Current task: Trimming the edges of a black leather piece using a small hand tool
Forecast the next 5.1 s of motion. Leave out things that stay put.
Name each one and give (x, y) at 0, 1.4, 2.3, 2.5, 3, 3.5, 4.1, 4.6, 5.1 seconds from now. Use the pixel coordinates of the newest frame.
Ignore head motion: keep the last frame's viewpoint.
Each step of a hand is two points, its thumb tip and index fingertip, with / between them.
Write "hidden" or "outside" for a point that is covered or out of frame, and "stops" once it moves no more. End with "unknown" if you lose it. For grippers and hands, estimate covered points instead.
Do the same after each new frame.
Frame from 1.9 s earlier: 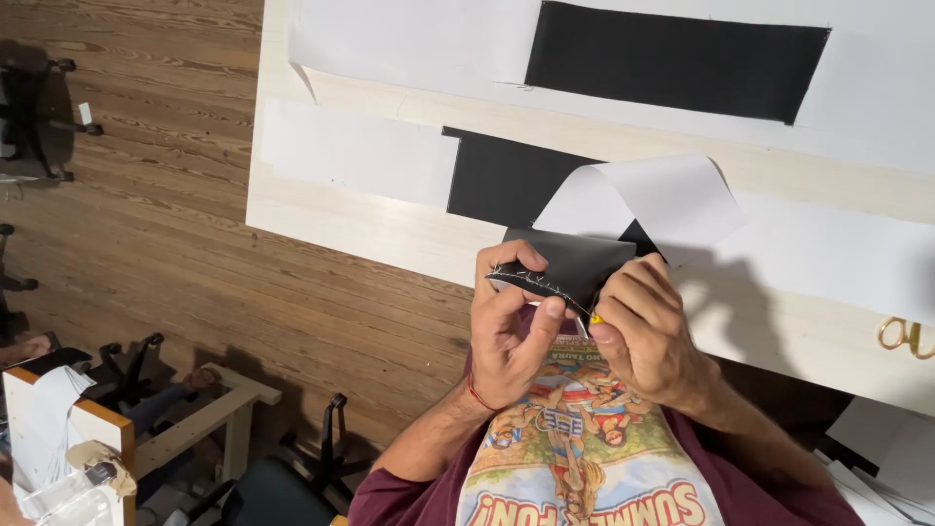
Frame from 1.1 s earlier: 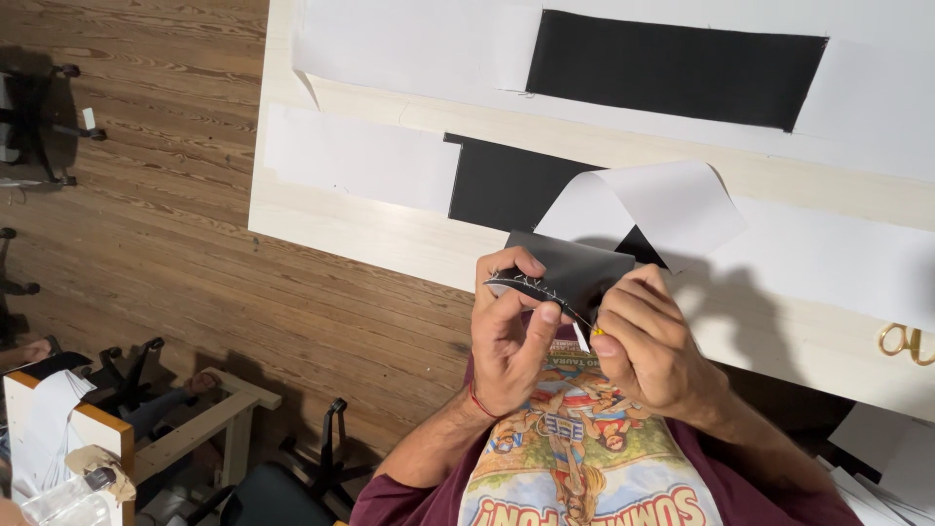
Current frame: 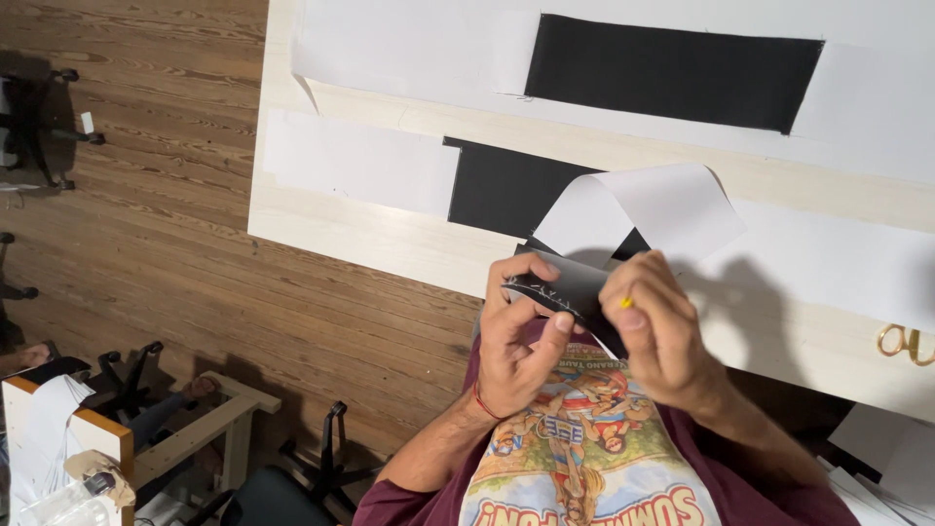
black leather strip with white ends: (579, 278) (601, 271) (595, 304) (594, 302) (592, 305) (592, 306) (599, 292) (595, 291) (592, 315)
yellow-handled seam ripper: (625, 304) (704, 307) (720, 295) (662, 366) (629, 343) (623, 332) (658, 298) (711, 229) (657, 228)
left hand: (565, 314)/(575, 325) (600, 268)/(566, 228) (563, 296)/(546, 331) (555, 280)/(509, 319) (561, 281)/(518, 325) (566, 277)/(511, 316) (591, 303)/(568, 334) (597, 301)/(573, 323) (592, 333)/(591, 322)
right hand: (638, 313)/(614, 336) (632, 272)/(684, 304) (704, 297)/(689, 312) (666, 375)/(688, 363) (633, 345)/(677, 361) (623, 344)/(661, 345) (664, 306)/(645, 327) (623, 290)/(688, 271) (615, 316)/(659, 268)

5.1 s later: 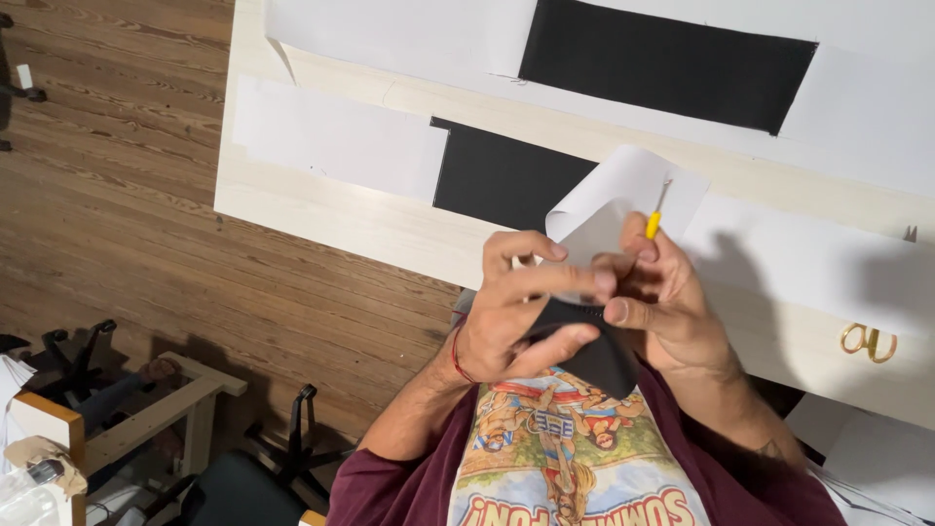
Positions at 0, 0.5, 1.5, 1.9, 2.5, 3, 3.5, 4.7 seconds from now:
black leather strip with white ends: (587, 310) (595, 286) (589, 277) (590, 300) (588, 303) (586, 297) (582, 293) (580, 289)
yellow-handled seam ripper: (653, 222) (657, 351) (637, 347) (630, 341) (627, 323) (629, 318) (620, 304) (613, 309)
left hand: (592, 329)/(590, 318) (579, 335)/(588, 309) (593, 342)/(605, 314) (597, 342)/(596, 317) (600, 327)/(604, 317) (607, 320)/(616, 311) (588, 303)/(582, 296) (593, 301)/(589, 319)
right hand: (608, 311)/(653, 262) (662, 365)/(682, 344) (638, 365)/(663, 350) (626, 359)/(657, 345) (624, 343)/(638, 330) (621, 341)/(644, 326) (619, 319)/(637, 316) (611, 323)/(636, 330)

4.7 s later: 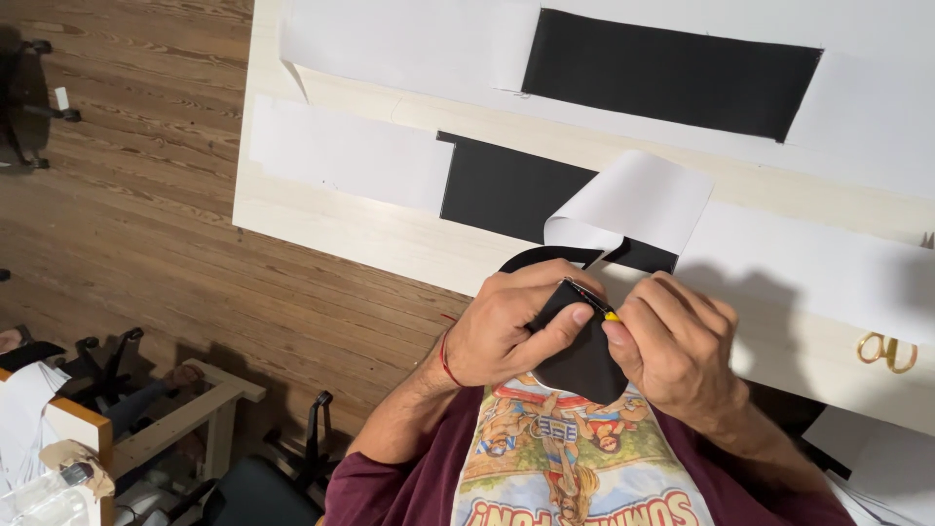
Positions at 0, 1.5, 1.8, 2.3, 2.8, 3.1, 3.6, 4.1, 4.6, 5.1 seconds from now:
black leather strip with white ends: (576, 297) (587, 322) (598, 317) (617, 291) (619, 287) (620, 284) (620, 284) (622, 280) (609, 317) (602, 304)
yellow-handled seam ripper: (611, 316) (645, 234) (695, 360) (637, 348) (631, 339) (633, 342) (629, 340) (623, 324) (715, 267) (694, 202)
left hand: (588, 308)/(586, 326) (578, 325)/(578, 332) (573, 322)/(581, 307) (590, 340)/(601, 322) (593, 332)/(602, 335) (594, 330)/(604, 338) (597, 333)/(601, 343) (606, 325)/(600, 331) (597, 309)/(591, 319) (583, 286)/(567, 302)
right hand: (607, 330)/(635, 337) (591, 312)/(643, 277) (704, 381)/(691, 351) (639, 355)/(675, 354) (631, 354)/(652, 354) (634, 351)/(650, 361) (632, 351)/(646, 358) (621, 343)/(642, 338) (614, 298)/(684, 297) (617, 265)/(676, 234)

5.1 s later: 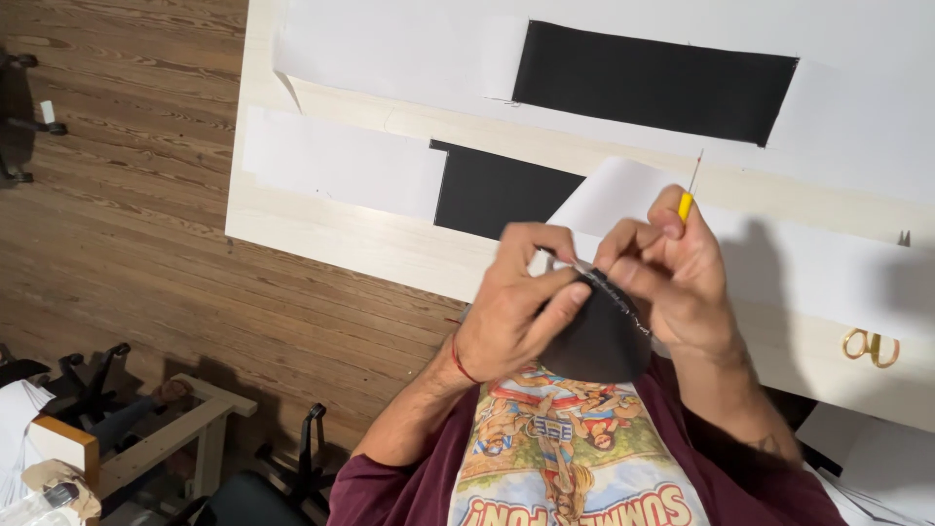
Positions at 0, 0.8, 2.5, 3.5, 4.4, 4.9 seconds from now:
black leather strip with white ends: (599, 304) (553, 301) (588, 232) (573, 277) (579, 338) (540, 345)
yellow-handled seam ripper: (685, 203) (570, 211) (866, 193) (616, 256) (646, 252) (610, 221)
left hand: (581, 286)/(564, 303) (335, 319)/(343, 335) (526, 271)/(535, 237) (544, 297)/(530, 286) (532, 318)/(528, 308) (489, 337)/(496, 326)
right hand: (613, 266)/(669, 235) (588, 287)/(553, 229) (774, 221)/(807, 204) (554, 306)/(599, 287) (568, 301)/(625, 286) (545, 283)/(594, 256)

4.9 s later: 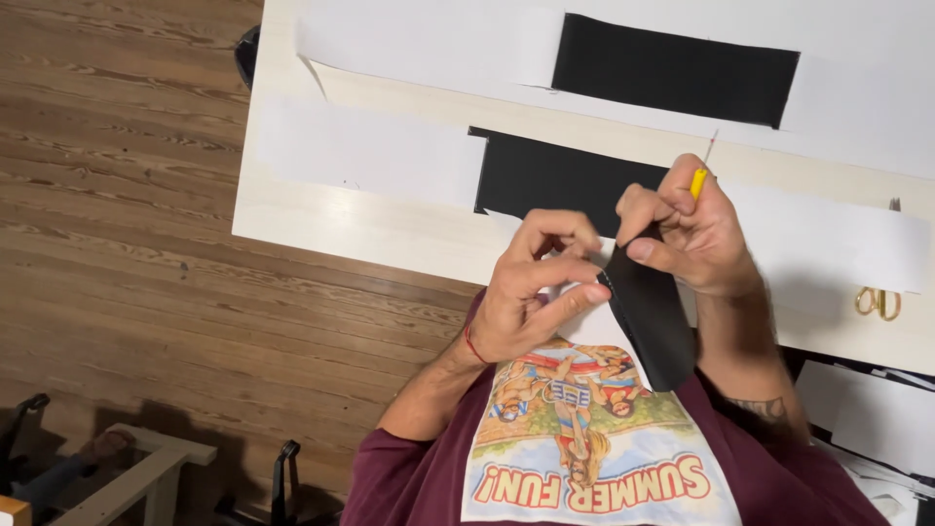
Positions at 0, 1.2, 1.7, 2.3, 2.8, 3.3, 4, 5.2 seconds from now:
black leather strip with white ends: (643, 300) (607, 240) (589, 220) (582, 222) (588, 222) (608, 260) (624, 315) (614, 278)
yellow-handled seam ripper: (698, 180) (630, 303) (630, 299) (625, 304) (626, 297) (702, 240) (690, 241) (639, 325)
left hand: (602, 292)/(604, 282) (605, 284)/(591, 285) (608, 279)/(601, 280) (609, 277)/(605, 279) (613, 280)/(613, 283) (590, 274)/(585, 278) (586, 280)/(583, 280) (578, 293)/(568, 299)
right hand: (631, 245)/(680, 215) (626, 307)/(647, 307) (645, 299)/(626, 328) (636, 312)/(618, 320) (642, 309)/(616, 321) (678, 260)/(656, 271) (613, 286)/(670, 265) (636, 332)/(661, 326)

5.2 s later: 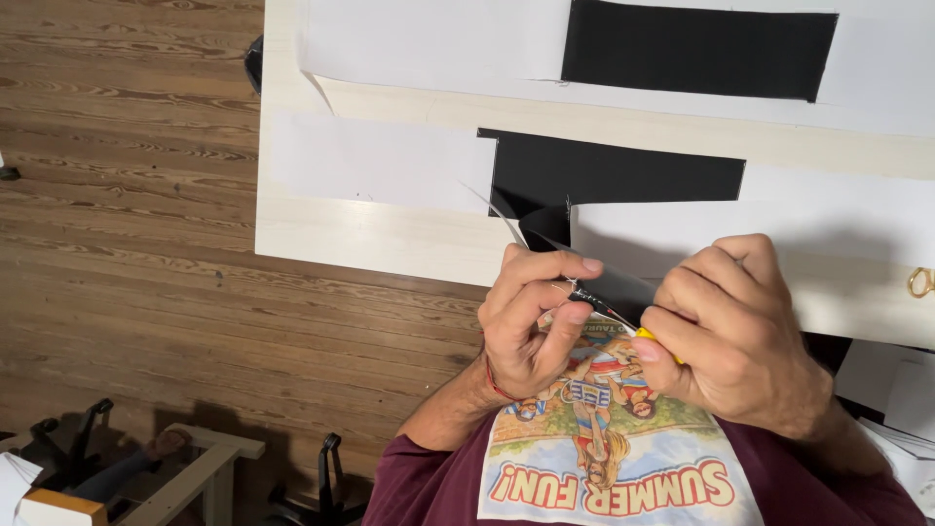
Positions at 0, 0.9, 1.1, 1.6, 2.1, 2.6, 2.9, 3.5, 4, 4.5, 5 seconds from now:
black leather strip with white ends: (617, 289) (626, 307) (603, 305) (642, 324) (616, 298) (609, 283) (609, 281) (605, 276) (602, 301) (641, 318) (595, 290)
yellow-handled seam ripper: (644, 335) (688, 265) (660, 240) (690, 221) (675, 190) (653, 336) (647, 332) (630, 313) (643, 227) (689, 215) (672, 202)
left hand: (579, 307)/(572, 310) (607, 315)/(603, 319) (584, 305)/(583, 317) (599, 322)/(599, 324) (587, 317)/(577, 321) (596, 308)/(581, 309) (600, 309)/(578, 309) (614, 313)/(596, 307) (591, 307)/(580, 315) (598, 326)/(601, 330) (575, 296)/(565, 309)
right hand: (640, 344)/(669, 333) (694, 280)/(663, 309) (607, 320)/(651, 280) (626, 290)/(679, 255) (643, 241)/(626, 201) (649, 339)/(693, 342) (636, 338)/(675, 332) (637, 329)/(646, 316) (615, 322)/(643, 268) (635, 300)/(683, 255) (666, 223)/(634, 208)

